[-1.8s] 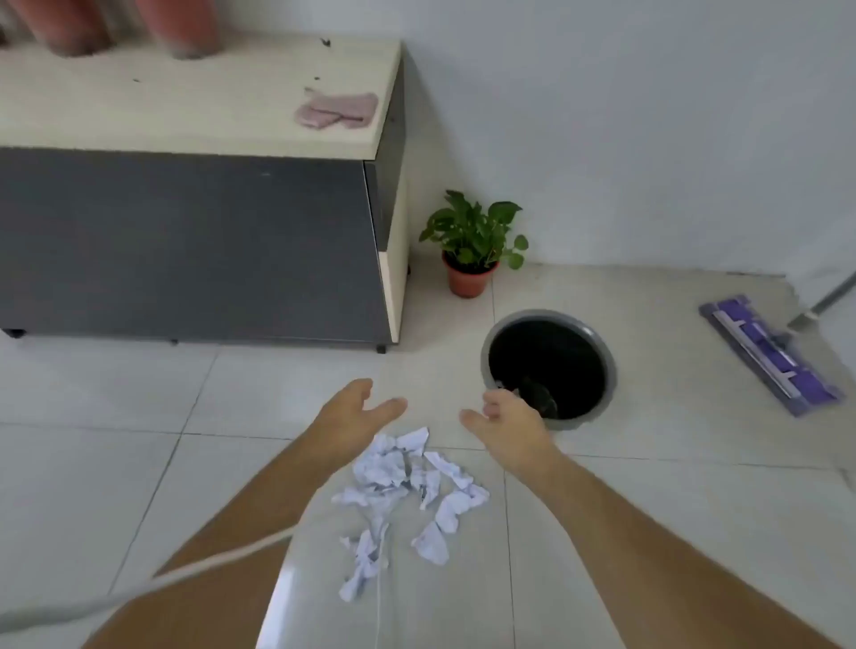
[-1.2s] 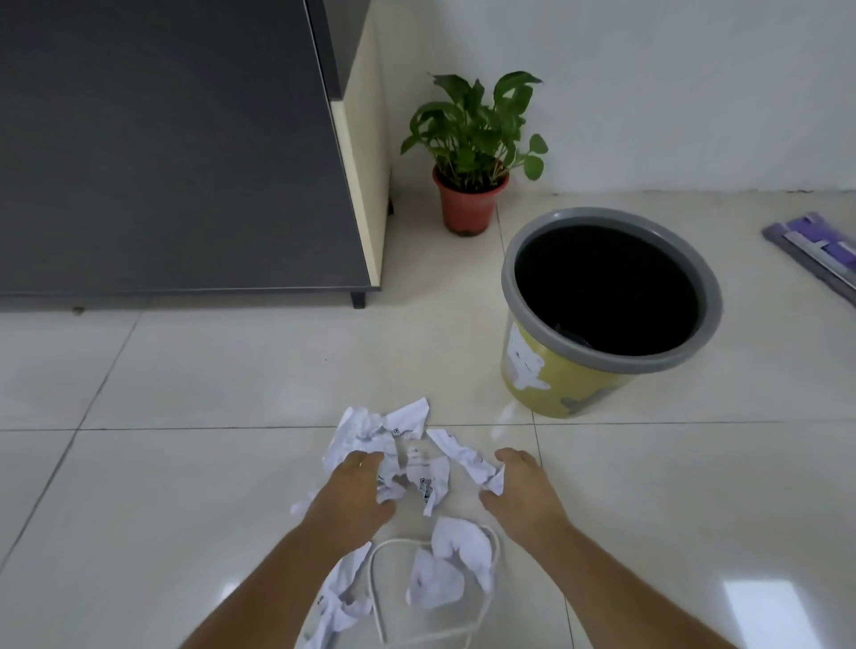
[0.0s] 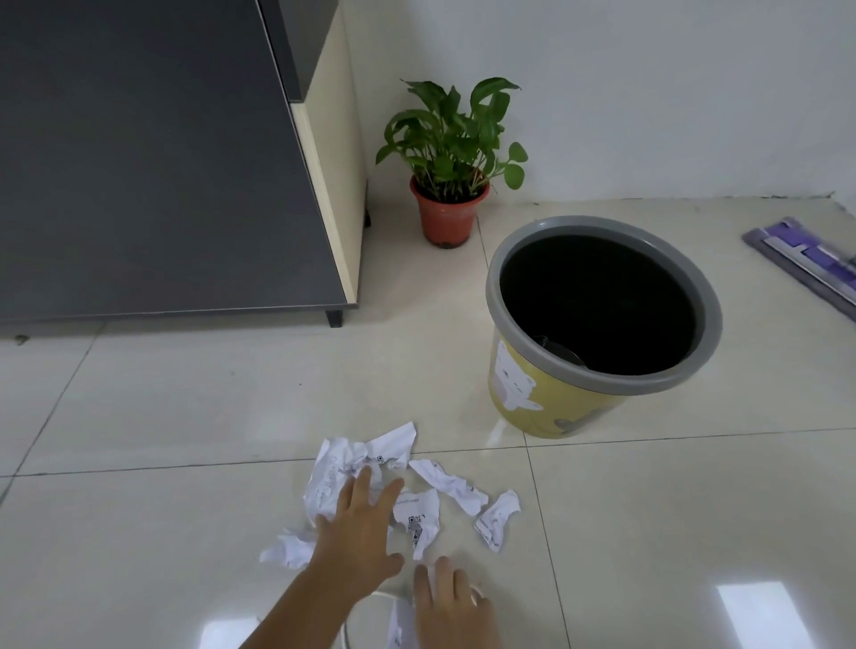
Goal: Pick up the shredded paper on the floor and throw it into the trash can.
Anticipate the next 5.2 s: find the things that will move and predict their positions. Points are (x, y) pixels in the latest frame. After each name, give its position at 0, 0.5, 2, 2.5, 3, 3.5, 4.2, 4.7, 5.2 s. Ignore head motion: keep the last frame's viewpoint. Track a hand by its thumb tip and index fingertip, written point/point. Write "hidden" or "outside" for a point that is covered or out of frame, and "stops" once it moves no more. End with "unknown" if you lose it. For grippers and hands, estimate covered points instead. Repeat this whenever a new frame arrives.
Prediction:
large bunch of white paper scraps: (341, 479) (363, 536) (645, 313) (595, 343) stops
bunch of white paper scraps: (441, 495) (441, 495) (441, 495) (441, 495) hidden hidden (449, 329) (627, 232) hidden
left hand: (404, 551)/(401, 473) (368, 552)/(397, 517) (613, 279)/(640, 217) (457, 379)/(450, 335) unknown
right hand: (443, 600)/(437, 618) (406, 638)/(430, 601) (687, 280)/(721, 241) (505, 321)/(493, 298) unknown

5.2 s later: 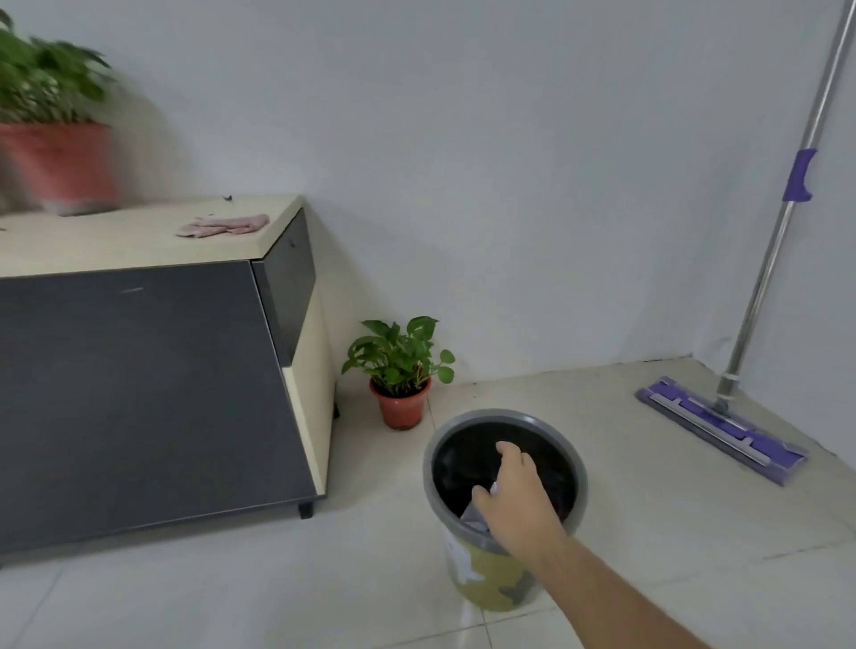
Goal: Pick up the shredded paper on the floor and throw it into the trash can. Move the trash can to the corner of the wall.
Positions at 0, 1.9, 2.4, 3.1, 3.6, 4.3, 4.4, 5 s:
yellow trash can with gray rim: (498, 508) (498, 508) (498, 508) (498, 508) (498, 508) (498, 508) (501, 498) (520, 307)
small bunch of white paper scraps: hidden outside outside (441, 414) (488, 405) (508, 495) (508, 495) hidden

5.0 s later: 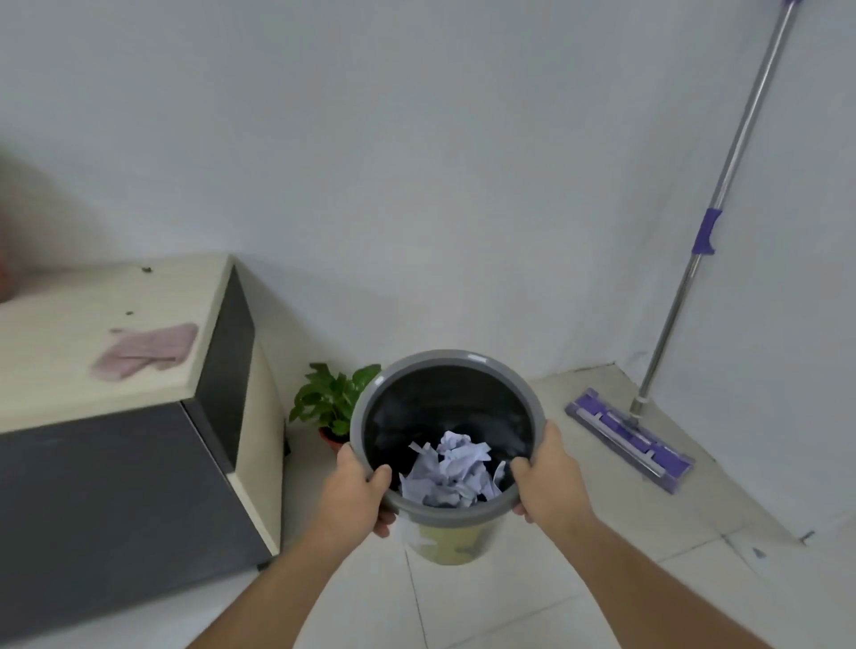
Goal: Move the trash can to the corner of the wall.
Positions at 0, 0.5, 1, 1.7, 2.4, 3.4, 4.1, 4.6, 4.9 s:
yellow trash can with gray rim: (448, 458) outside hidden hidden outside outside (663, 92) (571, 339) (544, 402)
left hand: (386, 467)/(376, 460) outside unknown
right hand: (521, 457)/(526, 438) outside unknown

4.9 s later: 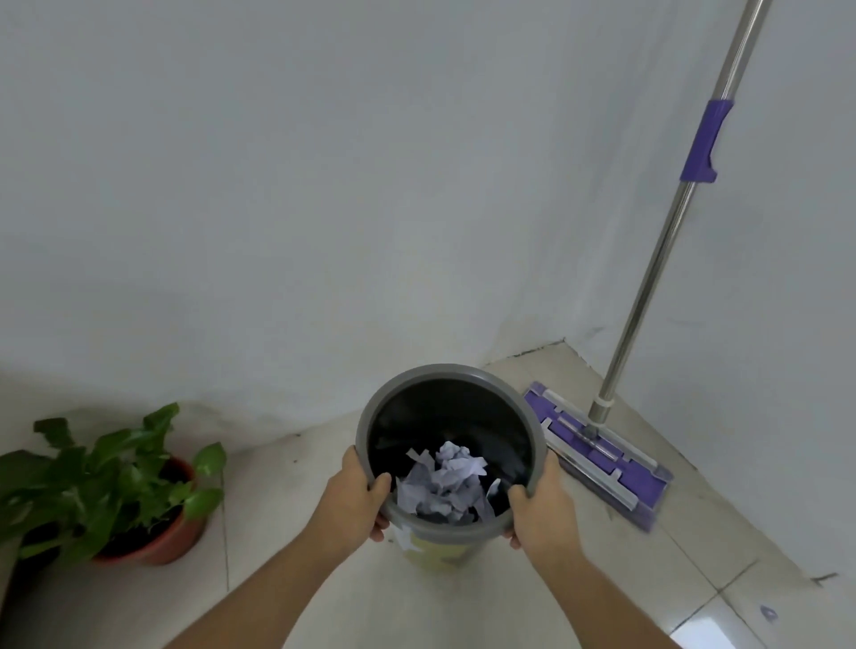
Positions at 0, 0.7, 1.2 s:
yellow trash can with gray rim: (449, 467) (446, 487) (448, 481)
left hand: (387, 474)/(377, 462) (394, 497)/(381, 484) (376, 467)/(335, 452)
right hand: (518, 491)/(527, 459) (507, 514)/(519, 482) (519, 487)/(565, 460)

